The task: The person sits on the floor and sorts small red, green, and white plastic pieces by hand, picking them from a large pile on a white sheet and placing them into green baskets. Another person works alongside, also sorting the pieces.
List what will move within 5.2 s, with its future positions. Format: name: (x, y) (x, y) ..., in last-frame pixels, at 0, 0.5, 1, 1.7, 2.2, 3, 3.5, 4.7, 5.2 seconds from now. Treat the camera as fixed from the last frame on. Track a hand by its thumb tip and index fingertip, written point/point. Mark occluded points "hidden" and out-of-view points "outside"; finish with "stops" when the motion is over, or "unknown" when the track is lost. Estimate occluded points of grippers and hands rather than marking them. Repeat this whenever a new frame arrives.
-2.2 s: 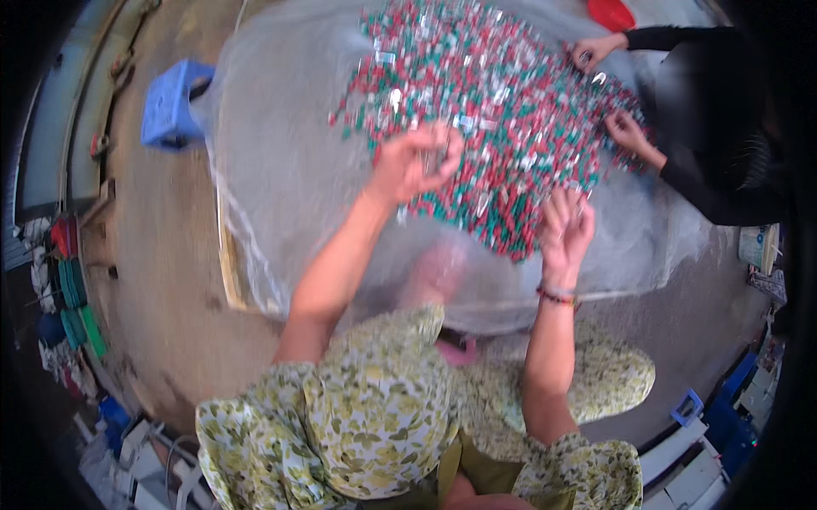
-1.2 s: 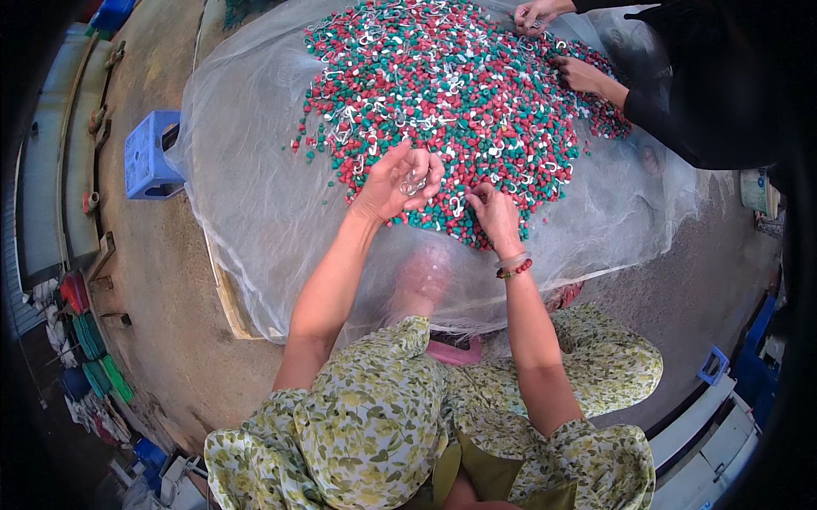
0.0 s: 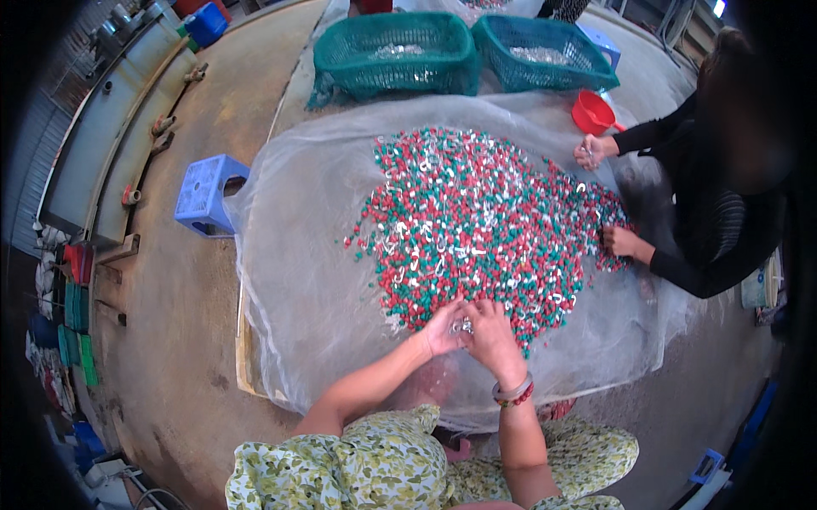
bunch of small silver metal hooks: (462, 328) (424, 7) hidden hidden hidden hidden hidden hidden hidden
left hand: (462, 298)/(480, 305) (410, 57)/(423, 66) (515, 337)/(530, 333) (445, 284)/(468, 275) (469, 305)/(475, 296) (476, 296)/(454, 294) (481, 304)/(485, 298) (419, 277)/(411, 275) (439, 253)/(442, 261)
right hand: (467, 332)/(466, 308) (501, 307)/(516, 274) (560, 333)/(575, 321) (490, 314)/(500, 300) (517, 316)/(522, 293) (507, 318)/(509, 306) (548, 308)/(547, 298) (516, 309)/(510, 306) (484, 307)/(491, 306)

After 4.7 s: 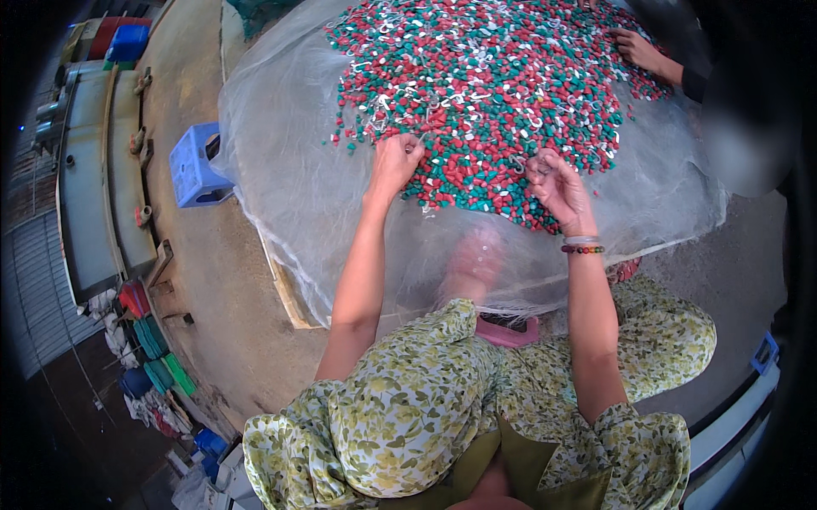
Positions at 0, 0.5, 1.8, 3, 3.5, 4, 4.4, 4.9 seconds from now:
bunch of small silver metal hooks: hidden (421, 139) hidden (410, 133) hidden hidden hidden (355, 145)
bunch of small silver metal hooks: (541, 173) hidden hidden (560, 164) (549, 168) (553, 174) (554, 176) hidden
left hand: (425, 146)/(416, 147) (422, 111)/(431, 119) (481, 144)/(468, 137) (405, 121)/(425, 109) (388, 138)/(379, 141) (433, 131)/(422, 126) (431, 117)/(421, 118) (338, 129)/(357, 131)
right hand: (548, 155)/(540, 153) (512, 161)/(520, 158) (505, 157)/(510, 150) (562, 170)/(548, 141) (551, 152)/(532, 139) (553, 170)/(532, 132) (548, 147)/(528, 139) (469, 119)/(469, 109)

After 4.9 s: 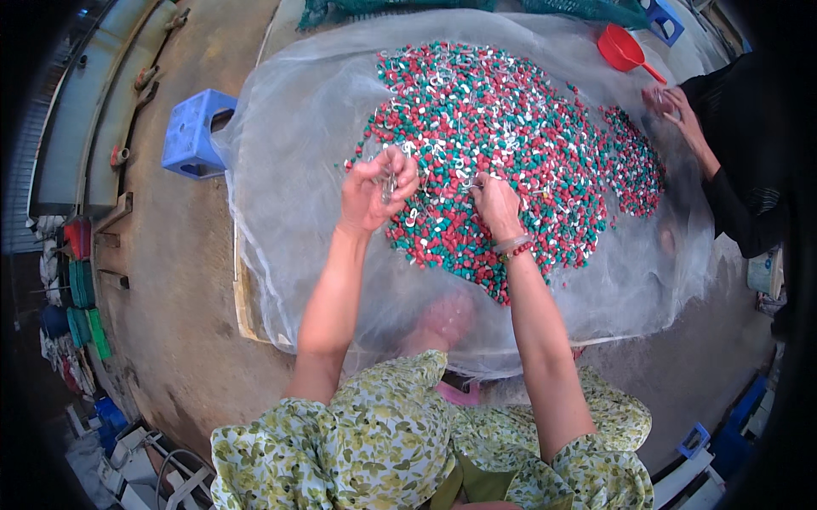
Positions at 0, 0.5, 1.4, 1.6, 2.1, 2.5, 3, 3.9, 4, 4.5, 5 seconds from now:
bunch of small silver metal hooks: (387, 184) hidden hidden hidden hidden hidden hidden hidden hidden hidden (395, 210)
bunch of small silver metal hooks: hidden hidden (531, 271) (505, 273) (527, 260) (537, 261) (504, 260) (531, 259) (530, 259) hidden hidden
left hand: (378, 163)/(393, 170) (479, 188)/(483, 190) (482, 197)/(472, 199) (517, 241)/(505, 238) (489, 217)/(493, 209) (475, 208)/(472, 199) (490, 194)/(498, 169) (466, 226)/(474, 210) (467, 221)/(472, 206) (427, 168)/(427, 156) (404, 200)/(410, 204)
right hand: (476, 189)/(479, 180) (503, 210)/(502, 214) (549, 245)/(531, 240) (526, 243)/(500, 234) (538, 240)/(528, 232) (544, 247)/(540, 227) (525, 236)/(502, 218) (547, 241)/(533, 224) (544, 239)/(529, 224) (481, 188)/(484, 177) (471, 235)/(476, 230)

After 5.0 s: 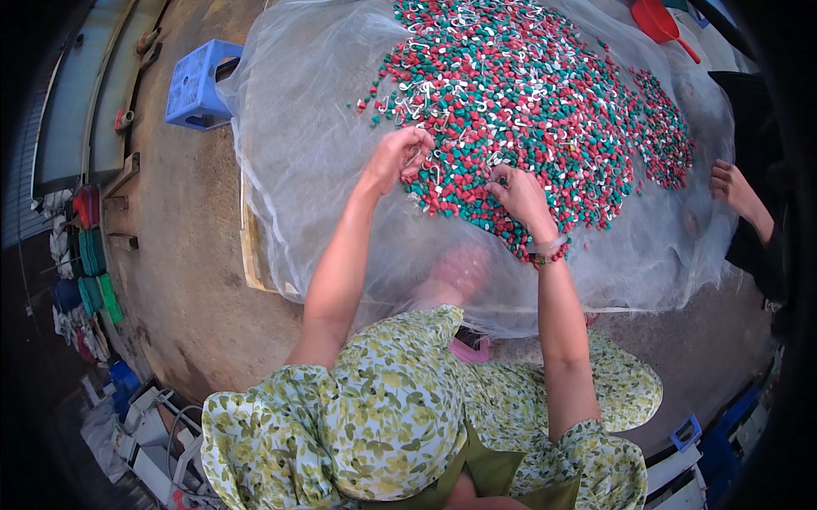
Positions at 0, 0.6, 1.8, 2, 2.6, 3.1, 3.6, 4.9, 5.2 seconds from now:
bunch of small silver metal hooks: (412, 153) hidden hidden hidden (397, 141) hidden hidden hidden hidden
bunch of small silver metal hooks: hidden (578, 220) hidden hidden hidden hidden hidden (537, 221) (535, 213)
left hand: (422, 142)/(429, 148) (435, 154)/(427, 148) (438, 192)/(427, 183) (445, 182)/(435, 174) (392, 107)/(393, 135) (432, 157)/(419, 153) (449, 167)/(441, 168) (521, 188)/(517, 181) (510, 181)/(507, 175)
right hand: (492, 184)/(498, 180) (584, 192)/(576, 212) (515, 174)/(509, 171) (519, 170)/(517, 152) (494, 169)/(502, 178) (529, 157)/(531, 182) (527, 180)/(523, 187) (551, 184)/(540, 199) (540, 179)/(535, 199)

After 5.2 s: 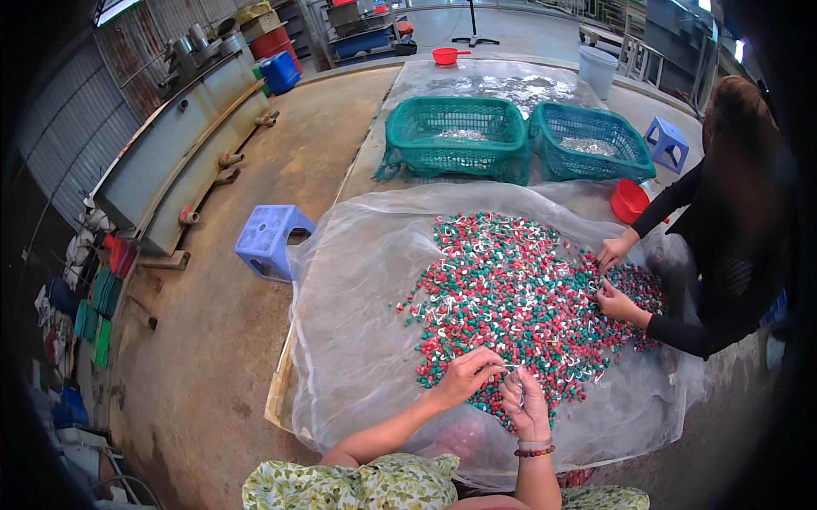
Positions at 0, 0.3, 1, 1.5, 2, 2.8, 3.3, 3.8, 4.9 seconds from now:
bunch of small silver metal hooks: (518, 390) (513, 394) (525, 396) (516, 401) (522, 406) (563, 400) (539, 390) (517, 380) hidden
left hand: (499, 368)/(498, 364) (502, 365)/(497, 361) (513, 370)/(509, 362) (503, 372)/(503, 350) (506, 377)/(507, 366) (480, 402)/(483, 392) (444, 334)/(436, 348) (443, 359)/(439, 351) (457, 354)/(451, 352)
right hand: (522, 366)/(518, 380) (524, 361)/(519, 373) (531, 370)/(524, 382) (519, 374)/(514, 387) (518, 381)/(515, 389) (577, 383)/(570, 396) (498, 358)/(500, 356) (511, 355)/(510, 361) (488, 347)/(487, 344)

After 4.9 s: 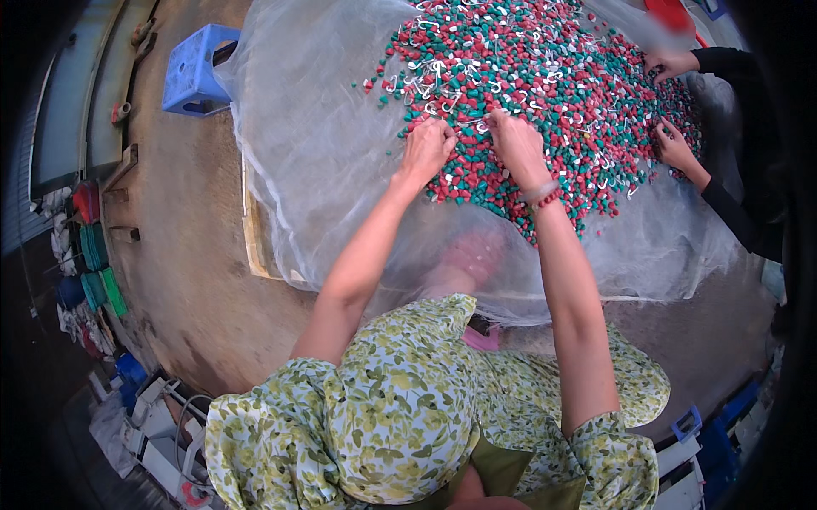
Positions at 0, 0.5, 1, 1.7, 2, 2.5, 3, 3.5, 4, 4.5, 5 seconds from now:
bunch of small silver metal hooks: hidden (440, 118) hidden hidden hidden (443, 115) (479, 135) (493, 170) (496, 171) outside hidden
bunch of small silver metal hooks: hidden hidden hidden (561, 199) (559, 197) (555, 194) (551, 191) (517, 167) hidden hidden hidden
left hand: (457, 138)/(449, 135) (454, 94)/(460, 100) (483, 111)/(478, 115) (483, 130)/(476, 123) (469, 134)/(465, 128) (449, 74)/(462, 98) (483, 110)/(487, 125) (491, 140)/(512, 145) (495, 138)/(528, 148) outside (534, 144)/(537, 139)
right hand: (498, 129)/(496, 124) (502, 147)/(505, 139) (542, 161)/(547, 168) (561, 180)/(554, 174) (513, 158)/(516, 169) (505, 159)/(504, 161) (540, 161)/(537, 159) (509, 164)/(517, 153) (490, 172)/(502, 152) (564, 177)/(568, 159) (615, 202)/(627, 184)

